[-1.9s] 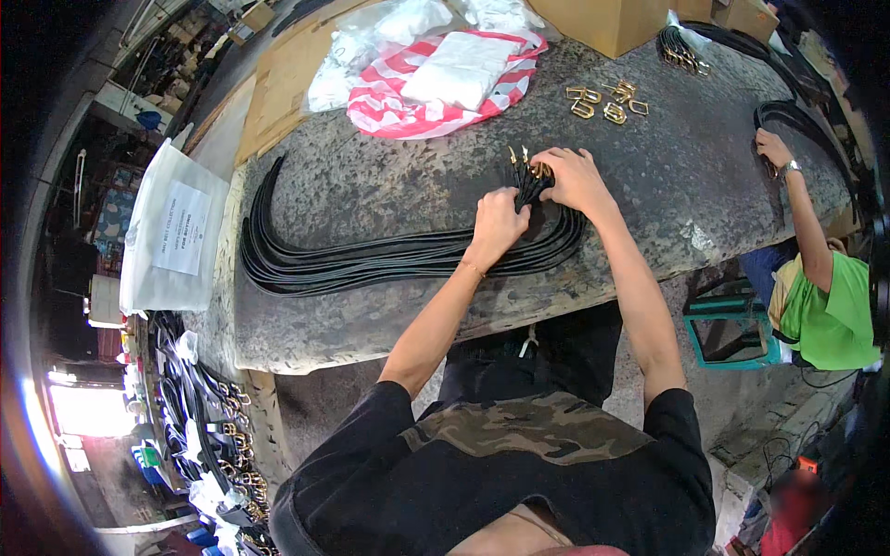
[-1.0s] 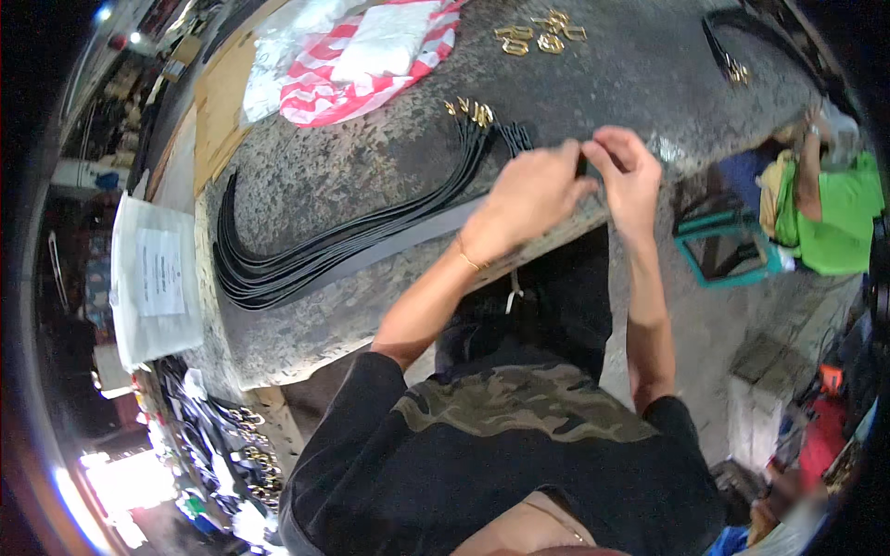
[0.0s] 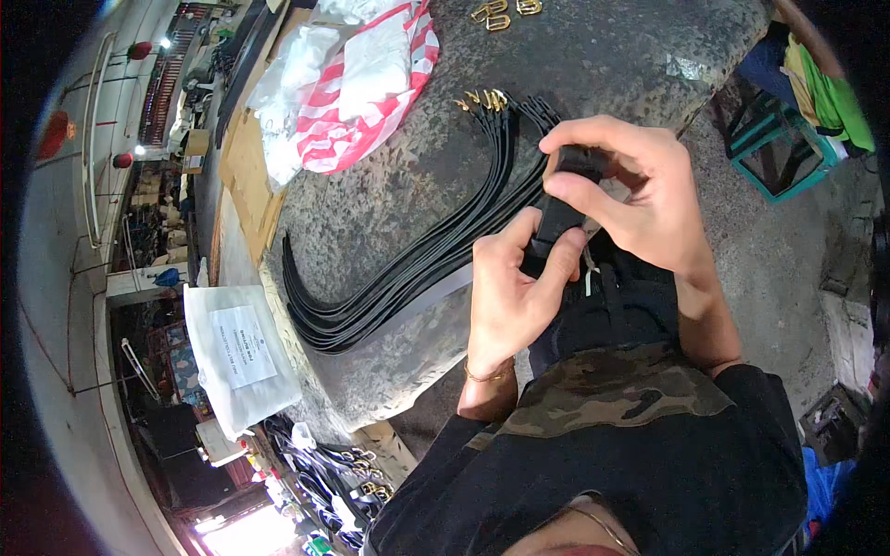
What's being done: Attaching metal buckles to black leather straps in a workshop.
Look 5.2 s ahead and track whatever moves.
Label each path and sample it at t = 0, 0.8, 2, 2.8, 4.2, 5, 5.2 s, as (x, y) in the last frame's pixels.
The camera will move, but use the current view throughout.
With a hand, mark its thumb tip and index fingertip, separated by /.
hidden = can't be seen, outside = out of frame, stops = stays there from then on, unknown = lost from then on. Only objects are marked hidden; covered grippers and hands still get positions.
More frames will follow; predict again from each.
black leather strap: (445, 286) (451, 284) (453, 305) (468, 294) (450, 296) (437, 302) (438, 304)
left hand: (575, 232)/(565, 252) (578, 259)/(560, 277) (584, 249)/(573, 268) (617, 218)/(604, 218) (572, 176)/(531, 139) (541, 184)/(516, 154) (538, 198)/(518, 168)
right hand: (554, 176)/(552, 158) (568, 171)/(568, 160) (614, 171)/(567, 158) (657, 184)/(627, 165) (534, 20)/(535, 9) (530, 10)/outside outside

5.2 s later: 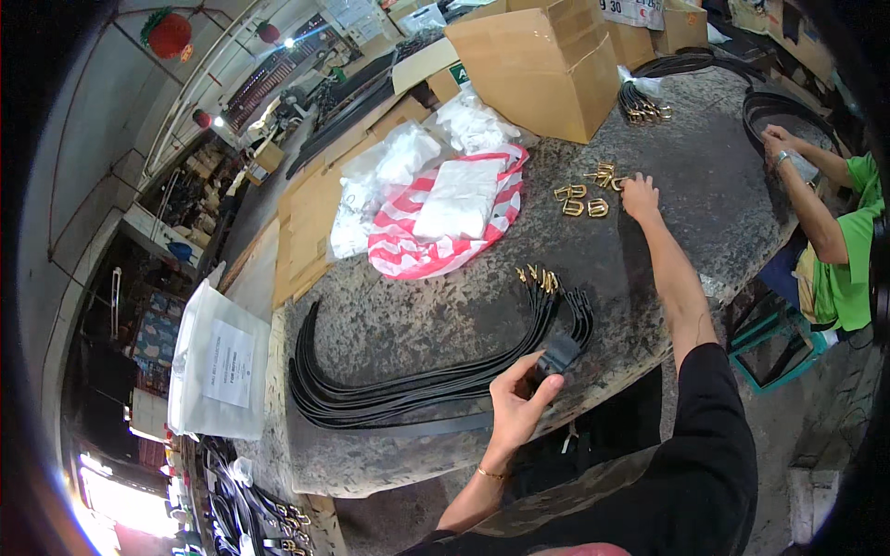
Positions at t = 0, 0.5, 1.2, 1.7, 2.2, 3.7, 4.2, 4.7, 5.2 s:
black leather strap: (445, 425) (450, 420) (459, 428) (466, 427) (483, 427) (473, 423) (476, 421) stops
gold metal buckle: (620, 183) (618, 266) (611, 340) (637, 375) (637, 390) (584, 402) (595, 397) (599, 371) (608, 380)
left hand: (559, 376)/(552, 349) (578, 344)/(549, 336) (586, 358)/(579, 332) (594, 381)/(599, 366) (595, 400)/(593, 362) (567, 385)/(587, 345) (575, 385)/(589, 360) (573, 393)/(591, 372) (613, 384)/(603, 351)
right hand: (627, 191)/(627, 184) (637, 260)/(624, 264) (642, 331)/(625, 317) (633, 372)/(625, 339) (630, 374)/(620, 374) (611, 369)/(584, 381) (607, 360)/(587, 366) (609, 370)/(590, 357) (617, 370)/(608, 365)

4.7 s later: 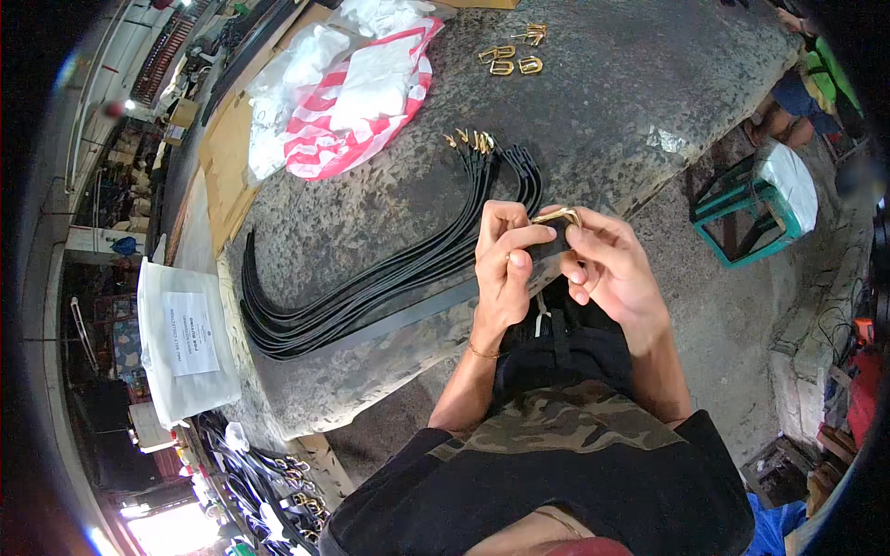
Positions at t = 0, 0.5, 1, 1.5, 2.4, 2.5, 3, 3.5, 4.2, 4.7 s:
black leather strap: (420, 310) (420, 307) (406, 304) (396, 306) (373, 303) (372, 302) (377, 294) (369, 301) (391, 307) (385, 306)
gold metal buckle: (558, 221) (573, 233) (617, 215) (609, 222) (604, 269) (598, 274) hidden hidden (596, 225) (576, 226)
left hand: (530, 258)/(550, 232) (580, 243)/(559, 203) (565, 243)/(543, 247) (565, 264)/(564, 242) (544, 284)/(546, 223) (554, 288)/(558, 220) (573, 285)/(566, 222) (560, 270)/(558, 240) (571, 248)/(577, 246) (560, 246)/(575, 236)
right hand: (571, 226)/(545, 215) (581, 226)/(568, 222) (605, 213)/(598, 209) (592, 248)/(594, 235) (595, 270)/(601, 258) (589, 272)/(590, 261) (594, 272)/(578, 259) (602, 268)/(580, 262) (585, 251)/(579, 239) (576, 258)/(559, 239)

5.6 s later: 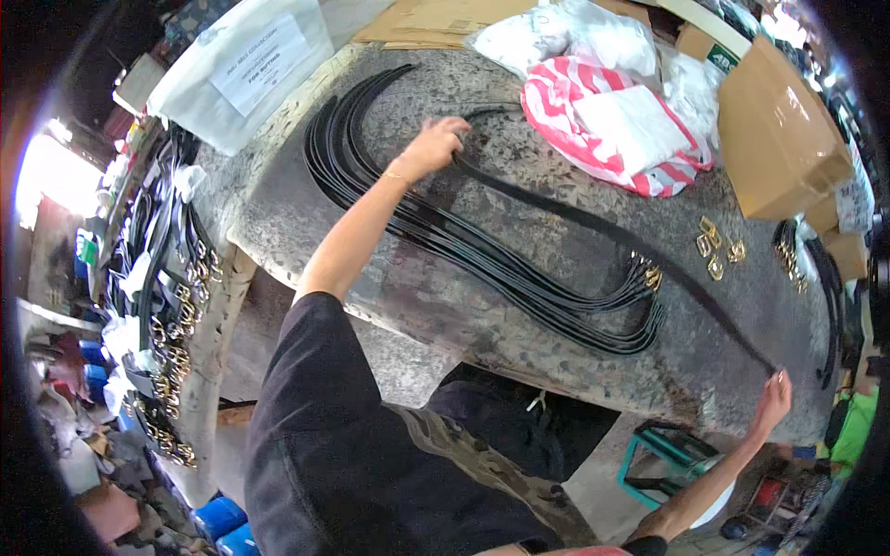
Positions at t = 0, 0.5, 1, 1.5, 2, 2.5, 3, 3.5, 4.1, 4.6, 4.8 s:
black leather strap: (570, 213) (531, 162) (507, 147) (493, 212) (486, 238) hidden hidden hidden hidden hidden hidden
black leather strap: hidden hidden hidden (479, 271) (479, 271) (510, 312) (534, 323) (569, 383) (588, 402) (582, 404) (592, 408)
gold metal buckle: (780, 375) (709, 237) (642, 246) (648, 253) (640, 244) hidden hidden hidden hidden hidden hidden
left hand: (447, 156)/(457, 154) (398, 126)/(414, 106) (436, 164)/(453, 155) (481, 196)/(479, 182) (569, 301)/(572, 283) (596, 365)/(612, 353) (570, 398)/(587, 397) (634, 428)/(633, 424) (653, 432)/(633, 434) (638, 429)/(642, 438) (634, 429)/(635, 438)
right hand: (775, 379)/(780, 370) (713, 253)/(713, 240) (634, 236)/(620, 231) (651, 252)/(629, 238) (649, 343)/(659, 310) (632, 357)/(640, 341) (627, 396)/(634, 378) (664, 422)/(662, 418) (676, 433)/(678, 424) (682, 428)/(690, 416) (698, 431)/(701, 420)

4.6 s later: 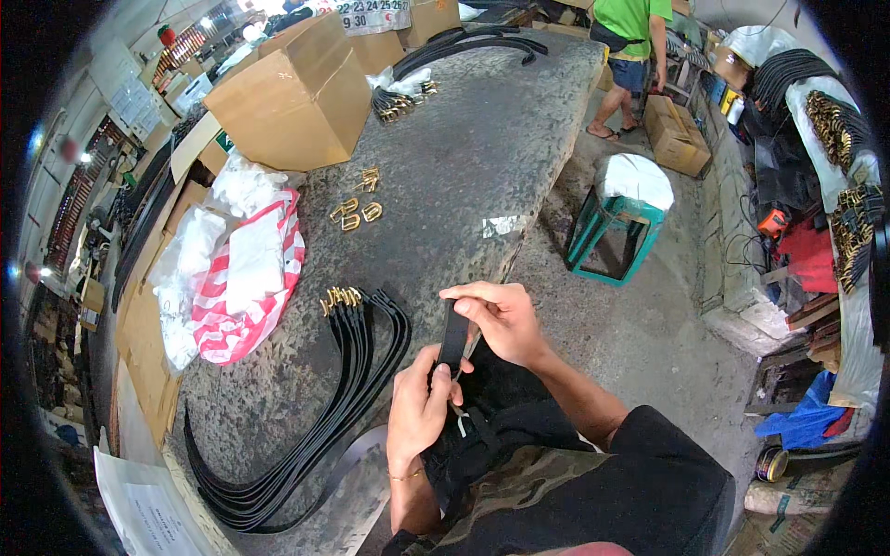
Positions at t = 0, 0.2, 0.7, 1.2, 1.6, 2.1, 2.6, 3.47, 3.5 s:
black leather strap: (356, 450) (359, 444) (349, 453) (348, 465) (346, 463) (331, 472) (323, 482) (329, 466) (329, 466)
right hand: (457, 313)/(447, 301) (458, 296)/(447, 292) (492, 257)/(446, 265) (469, 316)/(439, 291) (481, 311)/(450, 286) (486, 331)/(458, 306) (465, 336)/(440, 323) (470, 327)/(445, 312) (472, 326)/(446, 312)

